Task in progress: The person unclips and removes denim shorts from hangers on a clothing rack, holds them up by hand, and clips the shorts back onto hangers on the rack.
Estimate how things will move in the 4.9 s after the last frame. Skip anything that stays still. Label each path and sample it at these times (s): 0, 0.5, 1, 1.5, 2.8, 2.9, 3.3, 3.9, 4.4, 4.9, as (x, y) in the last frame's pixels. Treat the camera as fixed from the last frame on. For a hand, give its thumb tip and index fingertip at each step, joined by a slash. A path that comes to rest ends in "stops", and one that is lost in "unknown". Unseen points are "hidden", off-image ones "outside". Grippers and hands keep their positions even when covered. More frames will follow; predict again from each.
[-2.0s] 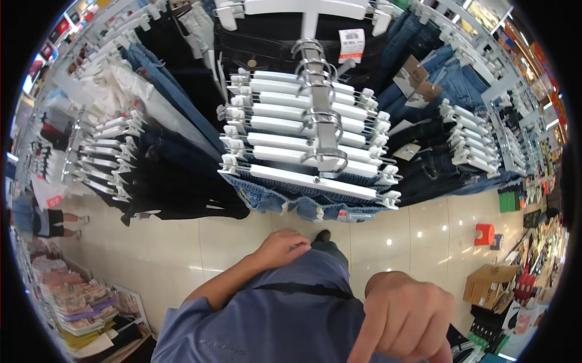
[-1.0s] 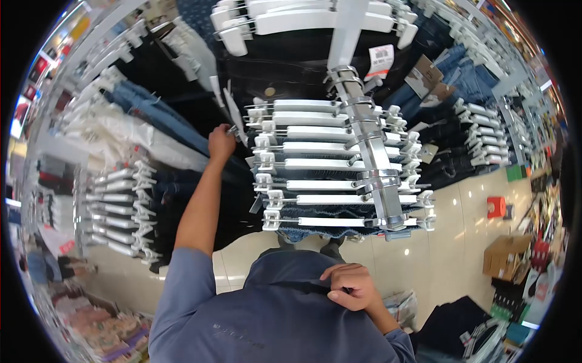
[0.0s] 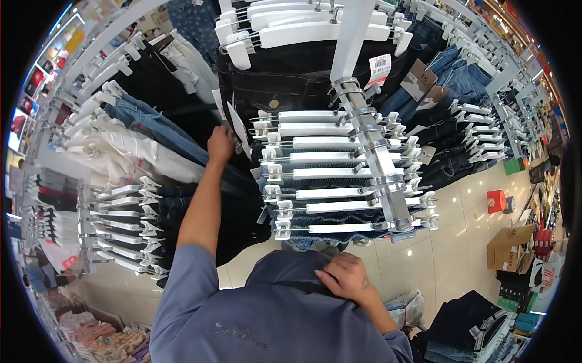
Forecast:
white clip hanger: hidden hidden hidden hidden hidden hidden hidden (236, 164) (227, 167) (210, 185)
left hand: (230, 131)/(226, 131) (233, 146)/(231, 146) (230, 140)/(228, 131) (238, 97)/(236, 92) (237, 117)/(237, 114) (233, 114)/(232, 118) (229, 136)/(230, 144) (221, 167)/(225, 173) (209, 181)/(215, 186) (175, 201)/(187, 208)
right hand: (318, 272)/(328, 273) (321, 274)/(328, 275) (316, 278)/(323, 278) (318, 272)/(326, 274) (313, 260)/(320, 261) (312, 260)/(319, 261) (310, 260)/(316, 260) (309, 271)/(315, 270) (302, 278)/(309, 278) (313, 289)/(319, 286)

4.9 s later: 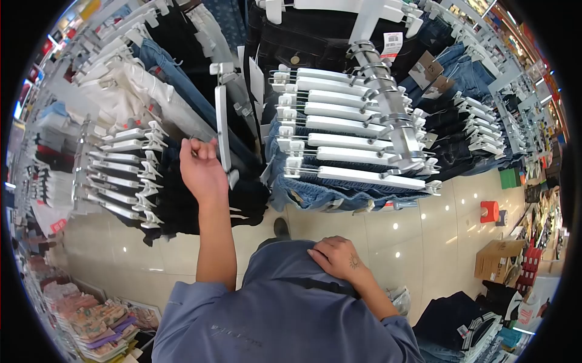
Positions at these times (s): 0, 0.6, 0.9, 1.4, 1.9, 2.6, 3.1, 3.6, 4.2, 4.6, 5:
white clip hanger: (222, 127) (355, 262) (343, 249) (352, 294) (352, 299) (345, 271) (364, 245) (341, 229) (380, 213) (354, 217) (349, 224)
left hand: (183, 140)/(194, 147) (344, 293)/(345, 281) (387, 281)/(389, 266) (357, 273)/(361, 263) (358, 277)/(363, 261) (275, 275)/(274, 258) (281, 242)/(285, 213) (237, 217)/(238, 198) (294, 194)/(297, 182) (257, 199)/(257, 189) (247, 217)/(247, 206)
right hand: (312, 253)/(318, 251) (340, 282)/(350, 260) (368, 273)/(365, 258) (377, 287)/(366, 282) (385, 286)/(373, 283) (413, 257)/(393, 257) (437, 232)/(421, 242) (429, 208)/(409, 225) (454, 196)/(435, 210) (460, 200)/(443, 194) (401, 198)/(416, 182)

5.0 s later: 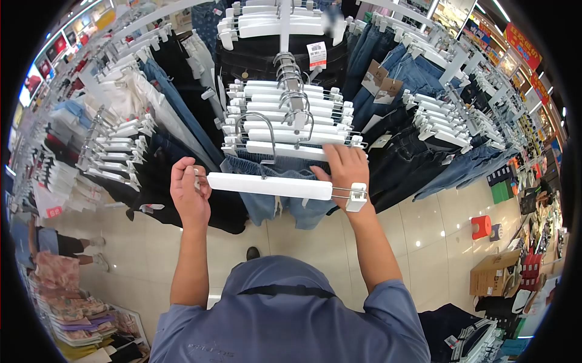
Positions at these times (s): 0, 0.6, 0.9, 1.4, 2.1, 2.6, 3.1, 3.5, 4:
white clip hanger: (270, 186) (295, 176) (298, 178) (296, 168) (294, 155) (294, 154) (300, 159) (306, 162) (304, 157)
left hand: (188, 166)/(191, 160) (213, 155)/(216, 150) (224, 156)/(227, 152) (228, 160)/(232, 155) (288, 115)/(296, 102) (283, 120)/(301, 98) (269, 144)/(273, 129) (277, 148)/(280, 141) (377, 214)/(375, 207)
right hand: (320, 167)/(329, 149) (323, 162)/(329, 146) (342, 192)/(353, 174) (360, 210)/(371, 196) (316, 142)/(317, 120) (318, 150)/(324, 135) (346, 175)/(351, 160) (371, 182)/(376, 169) (371, 221)/(369, 220)

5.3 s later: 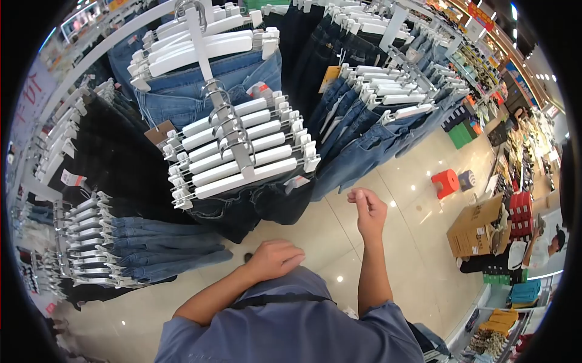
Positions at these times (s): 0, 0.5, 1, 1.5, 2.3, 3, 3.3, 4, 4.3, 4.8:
blue denim shorts with tan waist patch: (377, 147) (377, 147) (377, 147) (388, 141) (396, 139) (366, 158) (383, 149) (388, 151) (390, 157) (392, 165)
white clip hanger: (411, 112) (411, 112) (411, 112) (412, 112) (415, 113) (404, 107) (404, 107) (398, 109) (400, 106) (402, 105)
left hand: (301, 259)/(301, 256) (323, 236)/(321, 233) (360, 196)/(361, 184) (384, 142)/(377, 128) (377, 131)/(374, 130) (376, 147)/(375, 148) (387, 144)/(382, 149) (401, 146)/(394, 152) (402, 151)/(395, 157) (428, 158)/(415, 171)
right hand: (358, 192)/(352, 192) (378, 159)/(371, 162) (376, 121)/(381, 115) (388, 124)/(388, 110) (385, 119)/(386, 108) (421, 129)/(424, 112) (425, 125)/(427, 113) (419, 127)/(418, 120) (423, 121)/(421, 116) (413, 137)/(412, 134)

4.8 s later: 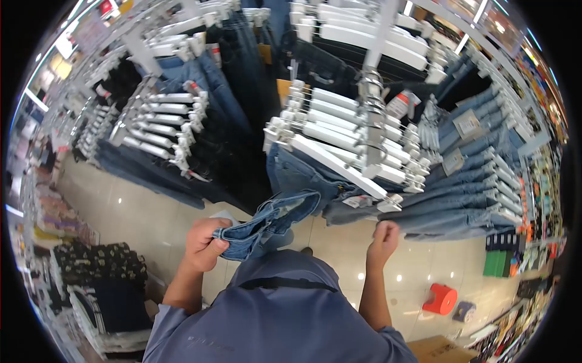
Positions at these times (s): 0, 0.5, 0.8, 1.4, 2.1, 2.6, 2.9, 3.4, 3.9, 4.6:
blue denim shorts with tan waist patch: (268, 225) (215, 251) (192, 236) (99, 236) (87, 204) (92, 168) (92, 163) (86, 166) (81, 177) (88, 196)
left hand: (228, 241)/(226, 241) (149, 263)/(167, 256) (138, 210)/(140, 206) (83, 211)/(89, 214) (74, 199)/(81, 202) (73, 179)/(82, 183) (77, 175)/(85, 181) (82, 167)/(90, 171) (77, 164)/(84, 167) (90, 185)/(95, 190)
right hand: (376, 225)/(382, 221) (294, 234)/(295, 205) (323, 204)/(319, 204) (173, 207)/(182, 208) (144, 174)/(152, 178) (151, 152)/(159, 161) (148, 155)/(161, 162) (142, 160)/(150, 157) (123, 169)/(128, 165) (120, 207)/(126, 209)

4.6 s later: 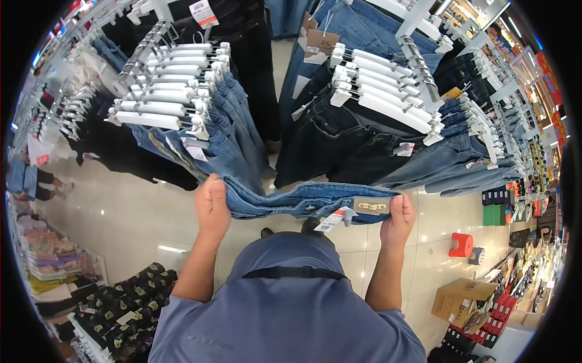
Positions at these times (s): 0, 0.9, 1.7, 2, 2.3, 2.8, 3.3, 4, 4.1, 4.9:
blue denim shorts with tan waist patch: (305, 201) (358, 186) (364, 146) (350, 137) (332, 133) (325, 121) (341, 112) (351, 113) (362, 110) (389, 125)
left hand: (226, 183)/(225, 191) (306, 151)/(309, 155) (346, 129)/(341, 136) (335, 115)/(331, 121) (323, 109)/(324, 120) (308, 92)/(315, 100) (315, 76)/(320, 78) (342, 81)/(340, 87) (341, 78)/(339, 85) (356, 83)/(347, 74)
right hand: (398, 196)/(387, 199) (435, 190)/(425, 192) (396, 146)/(400, 139) (353, 95)/(354, 77) (347, 104)/(346, 85) (346, 97)/(351, 78) (350, 92)/(354, 75) (369, 94)/(379, 73) (363, 135)/(372, 112) (347, 124)/(355, 118)

